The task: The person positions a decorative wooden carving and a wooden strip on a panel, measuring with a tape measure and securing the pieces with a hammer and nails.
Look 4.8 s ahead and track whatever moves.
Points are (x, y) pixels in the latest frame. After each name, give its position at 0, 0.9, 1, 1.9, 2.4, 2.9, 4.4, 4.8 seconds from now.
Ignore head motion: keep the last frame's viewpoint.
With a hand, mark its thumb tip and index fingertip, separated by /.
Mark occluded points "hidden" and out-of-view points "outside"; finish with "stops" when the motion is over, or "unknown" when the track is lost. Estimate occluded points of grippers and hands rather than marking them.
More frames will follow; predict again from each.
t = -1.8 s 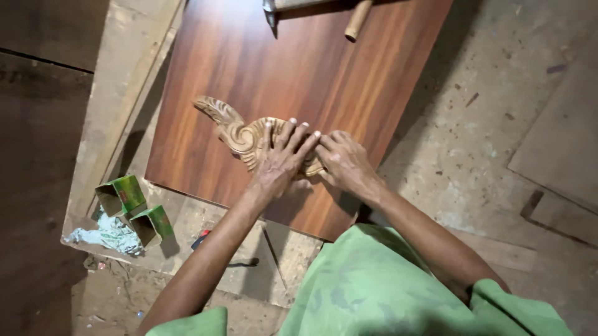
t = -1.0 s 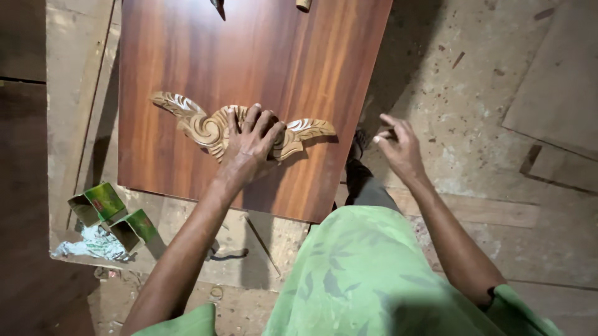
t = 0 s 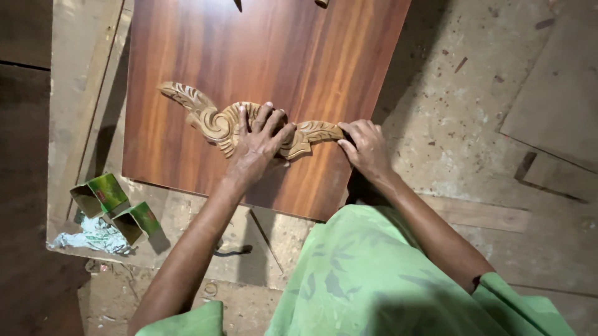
carved wooden ornament: (245, 131) (290, 126) (292, 126) (284, 125) (257, 131) (254, 132) (242, 129) (242, 129)
short thin wooden strip: (270, 238) (270, 238) (270, 238) (270, 238) (270, 238) (270, 238) hidden (251, 223)
hammer: (238, 4) (238, 4) (238, 4) (238, 4) hidden hidden outside outside
left hand: (283, 164)/(291, 124) (187, 87)/(177, 73) (189, 83)/(180, 73) (172, 85)/(162, 69) (165, 91)/(163, 81) (164, 88)/(161, 80) (324, 143)/(321, 134) (266, 223)/(249, 229)
right hand: (340, 142)/(341, 126) (368, 134)/(372, 117) (369, 134)/(373, 117) (364, 139)/(373, 111) (355, 142)/(363, 128) (350, 139)/(353, 133) outside (340, 22)/outside

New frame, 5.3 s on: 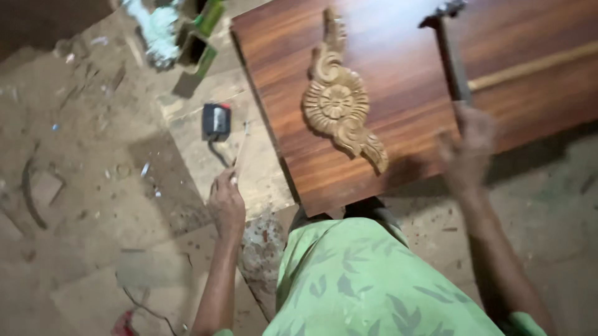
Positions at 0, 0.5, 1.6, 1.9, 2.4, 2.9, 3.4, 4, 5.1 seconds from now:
short thin wooden strip: (239, 161) (356, 204) (379, 203) (377, 205) (378, 206) (378, 207) (382, 210) outside outside
hammer: (454, 70) (453, 121) stops
left hand: (239, 182)/(240, 170) (263, 176)/(262, 166) (349, 183)/(353, 168) (350, 186)/(354, 172) (348, 186)/(353, 172) (349, 188)/(353, 173) (348, 188)/(351, 172) (288, 95)/(272, 80) outside
right hand: (441, 134)/(458, 110) (364, 210)/(360, 197) (374, 200)/(369, 199) (371, 203)/(368, 201) (373, 203)/(371, 201) (373, 204)/(370, 201) (379, 208)/(376, 205) outside outside

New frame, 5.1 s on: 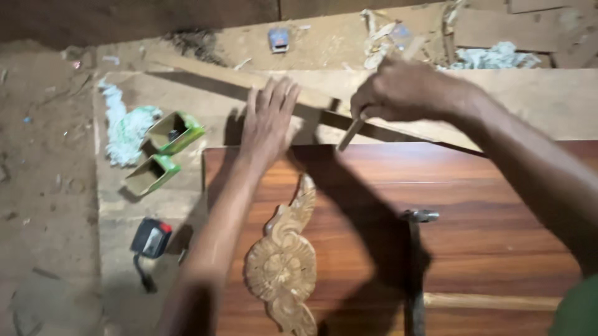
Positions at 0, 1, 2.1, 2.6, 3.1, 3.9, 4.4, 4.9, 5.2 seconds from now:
short thin wooden strip: (376, 99) (312, 114) (302, 124) (352, 80) (417, 70) (320, 129) (307, 127) stops
long pale wooden batten: (411, 125) (340, 78) (340, 78) (401, 111) (471, 98) (407, 72) stops
left hand: (290, 125)/(294, 88) (263, 188)/(248, 166) (270, 190)/(248, 168) (269, 189)/(247, 166) (268, 190)/(249, 167) (274, 193)/(254, 171) stops
right hand: (358, 112)/(360, 117) (305, 132)/(308, 135) (301, 149)/(275, 144) (325, 107)/(320, 66) (395, 66)/(393, 60) (317, 142)/(318, 147) (305, 150)/(309, 150) stops

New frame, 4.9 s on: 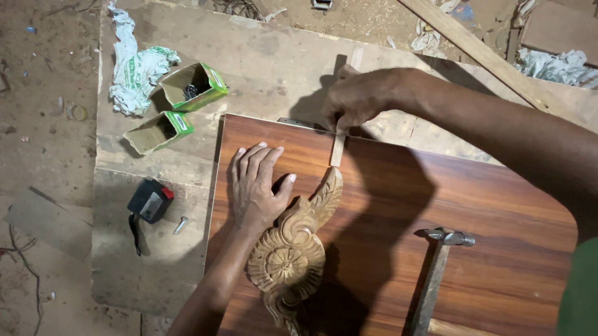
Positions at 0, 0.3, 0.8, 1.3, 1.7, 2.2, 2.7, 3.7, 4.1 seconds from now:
carved wooden ornament: (285, 264) (285, 264) (285, 264) (285, 264) (289, 264) (288, 256) (288, 255) (293, 254) (293, 254)
short thin wooden strip: (346, 108) (347, 108) (374, 98) outside outside outside outside outside (406, 148)
left hand: (292, 176)/(278, 148) (293, 176)/(277, 146) (292, 169)/(275, 138) (280, 172)/(261, 144) (269, 235)/(259, 204) (271, 233)/(261, 202) (271, 233)/(260, 202) (270, 232)/(258, 197) (277, 247)/(264, 212)
right hand: (338, 135)/(342, 138) (336, 134)/(343, 139) (355, 116)/(356, 109) outside outside outside outside outside (383, 146)/(384, 148)

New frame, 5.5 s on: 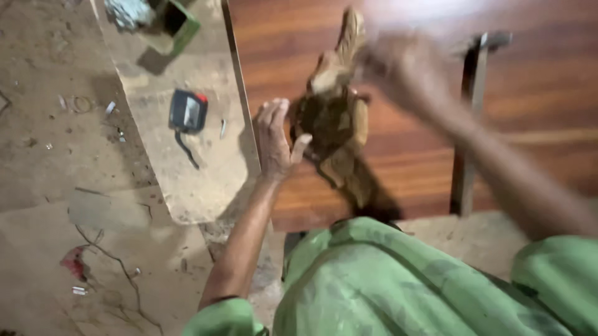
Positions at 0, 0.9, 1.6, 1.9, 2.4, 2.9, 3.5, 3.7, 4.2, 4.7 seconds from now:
short thin wooden strip: hidden (307, 197) (309, 199) (309, 195) (308, 194) (308, 193) (296, 223) (347, 229) (348, 221) (347, 222)
left hand: (313, 139)/(287, 108) (271, 198)/(260, 187) (271, 199)/(262, 189) (272, 199)/(263, 190) (272, 198)/(263, 189) (272, 198)/(262, 188) (259, 215)/(253, 201) (320, 209)/(329, 197) (326, 196)/(350, 184) (326, 194)/(348, 182)
right hand: (363, 71)/(367, 64) (309, 210)/(301, 201) (307, 210)/(303, 203) (378, 198)/(384, 186) (372, 204)/(377, 187) (372, 205)/(376, 189) (292, 230)/(293, 219) (348, 231)/(346, 222) (351, 222)/(350, 213) (348, 222)/(348, 214)

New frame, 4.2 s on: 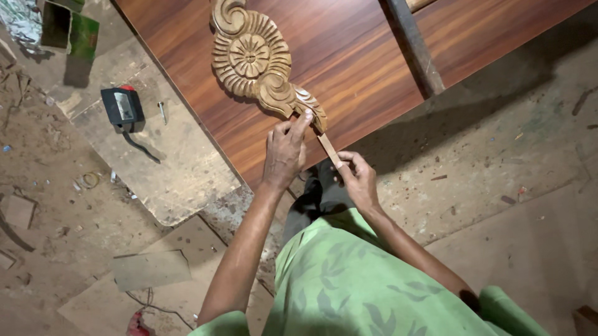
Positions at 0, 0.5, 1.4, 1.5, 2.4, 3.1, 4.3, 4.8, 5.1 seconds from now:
short thin wooden strip: (338, 164) (337, 166) outside outside outside outside outside (359, 164) (342, 169)
left hand: (299, 144)/(308, 115) (299, 144)/(306, 114) (239, 100)/(209, 84) (235, 99)/(197, 88) (245, 120)/(212, 113) (243, 118)/(210, 110) (236, 113)/(205, 103) (300, 132)/(302, 113) (303, 134)/(310, 116)
right hand: (340, 163)/(337, 156) (337, 164)/(335, 158) outside outside outside outside outside (358, 160)/(355, 154) (343, 168)/(340, 162)

